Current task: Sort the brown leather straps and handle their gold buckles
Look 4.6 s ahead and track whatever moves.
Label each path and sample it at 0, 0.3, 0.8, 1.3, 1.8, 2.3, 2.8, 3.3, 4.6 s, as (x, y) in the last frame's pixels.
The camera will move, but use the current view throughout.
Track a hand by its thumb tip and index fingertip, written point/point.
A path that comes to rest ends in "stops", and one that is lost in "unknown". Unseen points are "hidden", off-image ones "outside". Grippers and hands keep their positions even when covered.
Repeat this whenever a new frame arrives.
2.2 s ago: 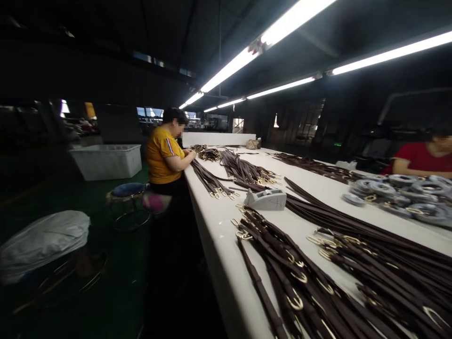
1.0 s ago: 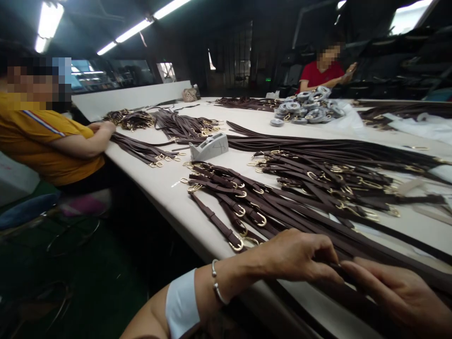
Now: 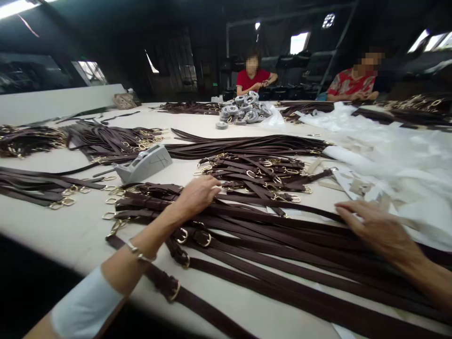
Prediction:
short brown leather strap with gold buckle: hidden hidden hidden hidden (264, 148) (246, 175) (213, 172) (204, 185) (217, 180)
left hand: (219, 189)/(218, 188) (236, 198)/(230, 201) (241, 202)/(233, 210) (245, 205)/(243, 202) (240, 192)/(243, 193) (237, 179)/(237, 182) (214, 168)/(217, 164) (199, 170)/(196, 168) (216, 171)/(222, 182)
right hand: (329, 213)/(324, 212) (305, 212)/(312, 227) (282, 197)/(273, 195) (258, 155)/(257, 152) (270, 148)/(261, 147) (258, 176)/(252, 177) (275, 183)/(273, 184) (247, 160)/(248, 166) (233, 145)/(235, 146)

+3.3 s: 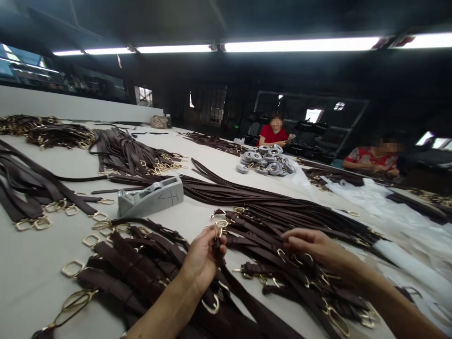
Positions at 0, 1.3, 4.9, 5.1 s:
short brown leather strap with gold buckle: (220, 259) (243, 260) hidden hidden
left hand: (218, 230)/(215, 227) (244, 245)/(247, 264) unknown
right hand: (288, 240)/(281, 242) (257, 199)/(258, 201) unknown

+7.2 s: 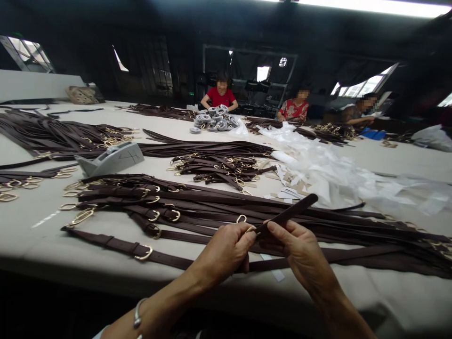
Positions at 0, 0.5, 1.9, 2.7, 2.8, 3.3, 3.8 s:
short brown leather strap with gold buckle: (247, 235) (244, 231) (210, 230) (203, 239) (203, 239) (204, 239) (194, 224)
long plain brown leather strap: (272, 226) (257, 250) (227, 223) (228, 234) (227, 237) (223, 237) (220, 223)
left hand: (256, 232)/(259, 247) (249, 233)/(251, 234) (222, 239)/(225, 216) (218, 251)/(215, 235) (218, 252)/(215, 235) (223, 248)/(220, 232) (201, 227)/(197, 224)
right hand: (269, 223)/(265, 224) (256, 242)/(248, 230) (223, 219)/(224, 214) (224, 231)/(243, 239) (226, 234)/(246, 242) (211, 234)/(230, 238) (210, 231)/(206, 215)

